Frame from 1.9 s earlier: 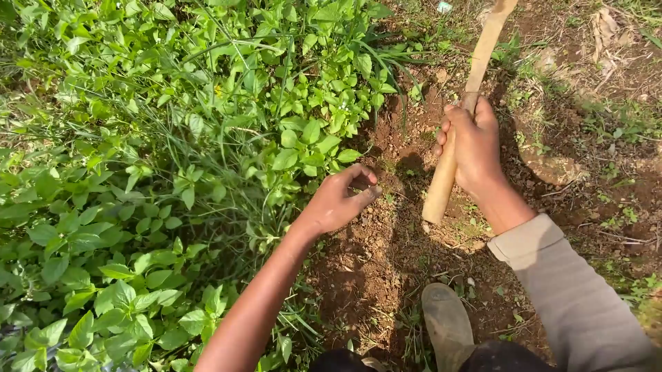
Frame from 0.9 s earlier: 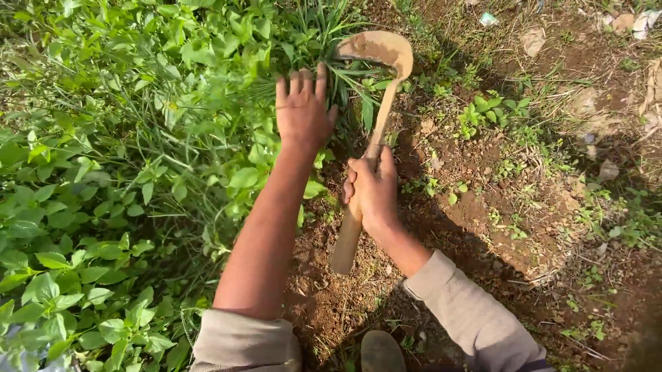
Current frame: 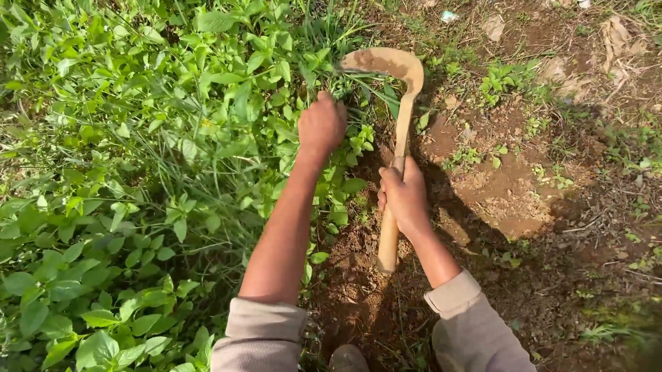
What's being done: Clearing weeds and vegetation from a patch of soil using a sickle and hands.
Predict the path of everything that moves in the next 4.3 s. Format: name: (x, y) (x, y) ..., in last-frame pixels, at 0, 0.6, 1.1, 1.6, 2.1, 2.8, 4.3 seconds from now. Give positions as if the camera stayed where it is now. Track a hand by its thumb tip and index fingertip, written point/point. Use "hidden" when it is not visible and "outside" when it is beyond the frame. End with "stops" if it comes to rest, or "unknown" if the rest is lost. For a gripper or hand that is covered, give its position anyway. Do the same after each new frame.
sickle with wooden handle: (401, 139) (431, 139) (441, 148) (412, 148) (370, 164) (428, 150) (369, 172)
clump of long grass and leafy weeds: (333, 85) (331, 93) (334, 93) (336, 97) (335, 101) (333, 106) (336, 126)
left hand: (339, 104)/(333, 112) (336, 107)/(332, 118) (336, 107)/(334, 120) (334, 110)/(333, 123) (334, 114)/(334, 128) (335, 117)/(336, 130) (334, 137)/(333, 150)
right hand: (383, 169)/(383, 167) (393, 166)/(396, 159) (392, 168)/(399, 160) (375, 178)/(379, 167) (359, 192)/(356, 190) (387, 176)/(390, 169) (358, 201)/(356, 196)

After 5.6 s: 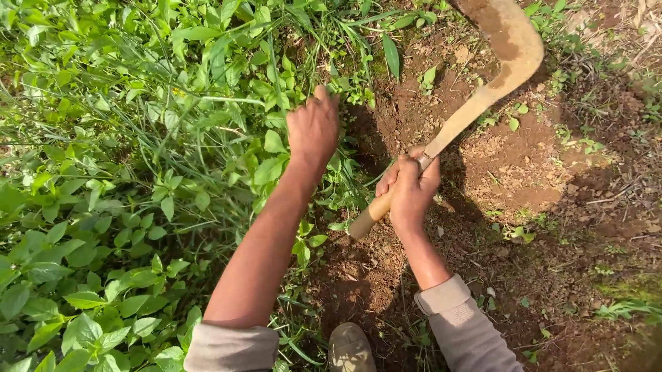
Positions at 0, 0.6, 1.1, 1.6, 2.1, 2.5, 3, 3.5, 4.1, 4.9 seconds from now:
sickle with wooden handle: (451, 128) (399, 147) (394, 149) (388, 159) (388, 151) (416, 125) (416, 72) (403, 46) (410, 83) (399, 84)
left hand: (338, 103)/(320, 101) (329, 116)/(317, 101) (323, 123)/(316, 127) (317, 134)/(311, 144) (302, 162)/(291, 168) (350, 61)/(346, 26) (345, 37)/(356, 3) (302, 29)/(299, 10) (302, 59)/(302, 75) (295, 67)/(303, 92)
right hand: (402, 157)/(402, 155) (372, 182)/(372, 178) (369, 186)/(369, 183) (371, 194)/(369, 190) (371, 184)/(368, 186) (388, 166)/(390, 165) (385, 109)/(384, 110) (381, 78)/(382, 83) (393, 124)/(393, 127) (387, 130)/(387, 133)

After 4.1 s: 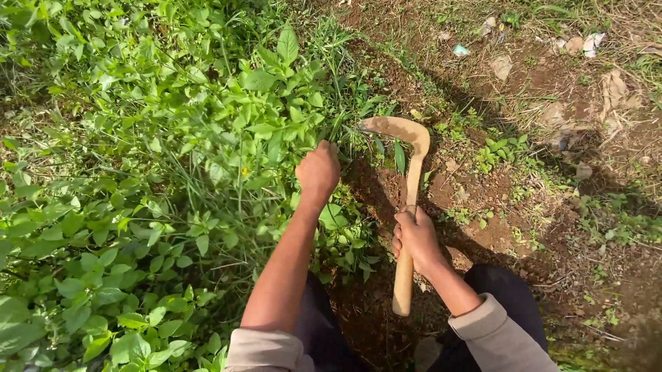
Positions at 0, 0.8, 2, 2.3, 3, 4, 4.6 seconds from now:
sickle with wooden handle: (413, 188) (404, 185) (401, 190) (449, 156) (457, 141) (426, 146) (408, 158)
tuft of narrow-bladed grass: (357, 116) (357, 116) (357, 116) (357, 116) (357, 116) (343, 112) (340, 116)
left hand: (332, 148)/(329, 156) (326, 154)/(329, 170) (282, 194)/(270, 171) (373, 195)/(360, 191) (390, 146)/(396, 125) (338, 135)/(324, 134) (332, 138)/(325, 148)
right hand: (398, 215)/(397, 216) (393, 217)/(392, 220) (393, 221)/(390, 223) (424, 177)/(426, 181) (427, 165)/(428, 166) (410, 170)/(407, 172) (393, 183)/(392, 187)

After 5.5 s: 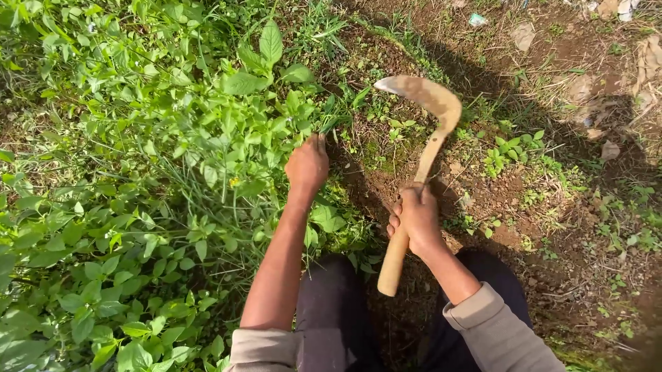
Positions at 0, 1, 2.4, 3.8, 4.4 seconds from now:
sickle with wooden handle: (427, 160) (451, 146) (442, 151) (467, 145) (414, 166)
tuft of narrow-bladed grass: (329, 119) (323, 121) (333, 101) (336, 112) (335, 112)
left hand: (321, 139)/(323, 155) (312, 141)/(314, 150) (367, 125)/(352, 107) (341, 126)/(341, 140) (335, 127)/(340, 139)
right hand: (402, 192)/(401, 192) (420, 170)/(420, 172) (418, 171)/(418, 173) (433, 170)/(430, 172) (404, 194)/(403, 197)

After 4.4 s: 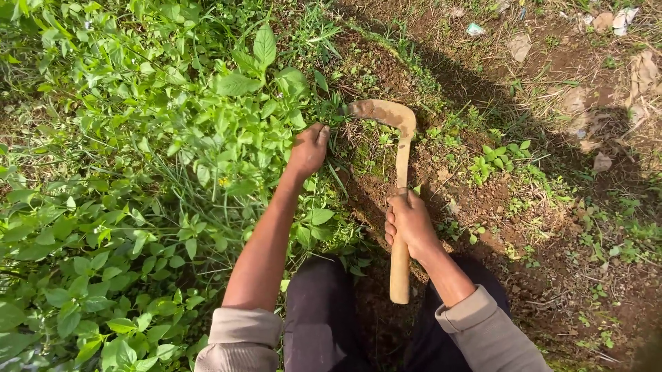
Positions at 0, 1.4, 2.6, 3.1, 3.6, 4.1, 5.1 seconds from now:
sickle with wooden handle: (401, 170) (430, 162) (410, 165) (412, 165) (402, 158) (418, 154) (393, 165)
tuft of narrow-bladed grass: (327, 116) (328, 120) (318, 169) (339, 243) stops
left hand: (327, 130)/(332, 142) (323, 131)/(326, 141) (319, 197)/(313, 188) (370, 131)/(361, 102) (322, 130)/(318, 131) (319, 120)/(323, 140) (313, 122)/(319, 138)
right hand: (391, 198)/(390, 201) (400, 190)/(397, 191) (391, 194)/(389, 197) (393, 191)/(392, 195) (388, 184)/(386, 186) (395, 180)/(393, 183) (383, 195)/(381, 197)

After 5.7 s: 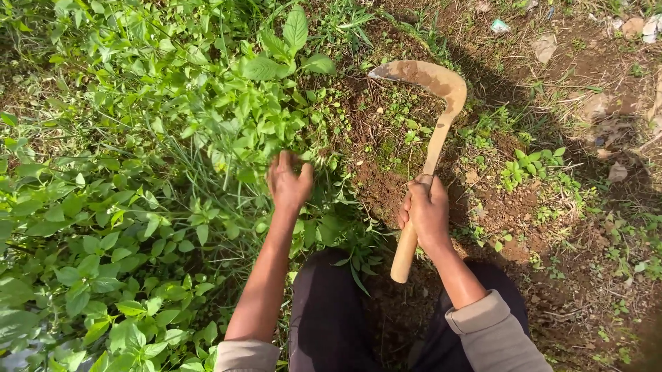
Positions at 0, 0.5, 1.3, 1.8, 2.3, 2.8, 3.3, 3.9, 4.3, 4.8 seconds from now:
sickle with wooden handle: (433, 153) (425, 149) (407, 146) (415, 152) (386, 184) (355, 224) (414, 185) (412, 192) (416, 192) (403, 193)
left hand: (306, 168)/(301, 164) (325, 148)/(322, 142) (322, 148)/(326, 156) (307, 173)/(306, 169) (309, 187)/(309, 185) (302, 195)/(298, 184) (342, 160)/(318, 154) (336, 215)/(323, 204) (341, 193)/(346, 178) (331, 233)/(339, 220)
right hand: (411, 183)/(409, 184) (402, 181)/(402, 183) (393, 179)/(390, 180) (395, 184)/(393, 182) (381, 215)/(378, 218) (367, 251)/(375, 233) (407, 218)/(407, 218) (411, 223)/(412, 224) (410, 223)/(409, 223) (401, 226)/(400, 224)

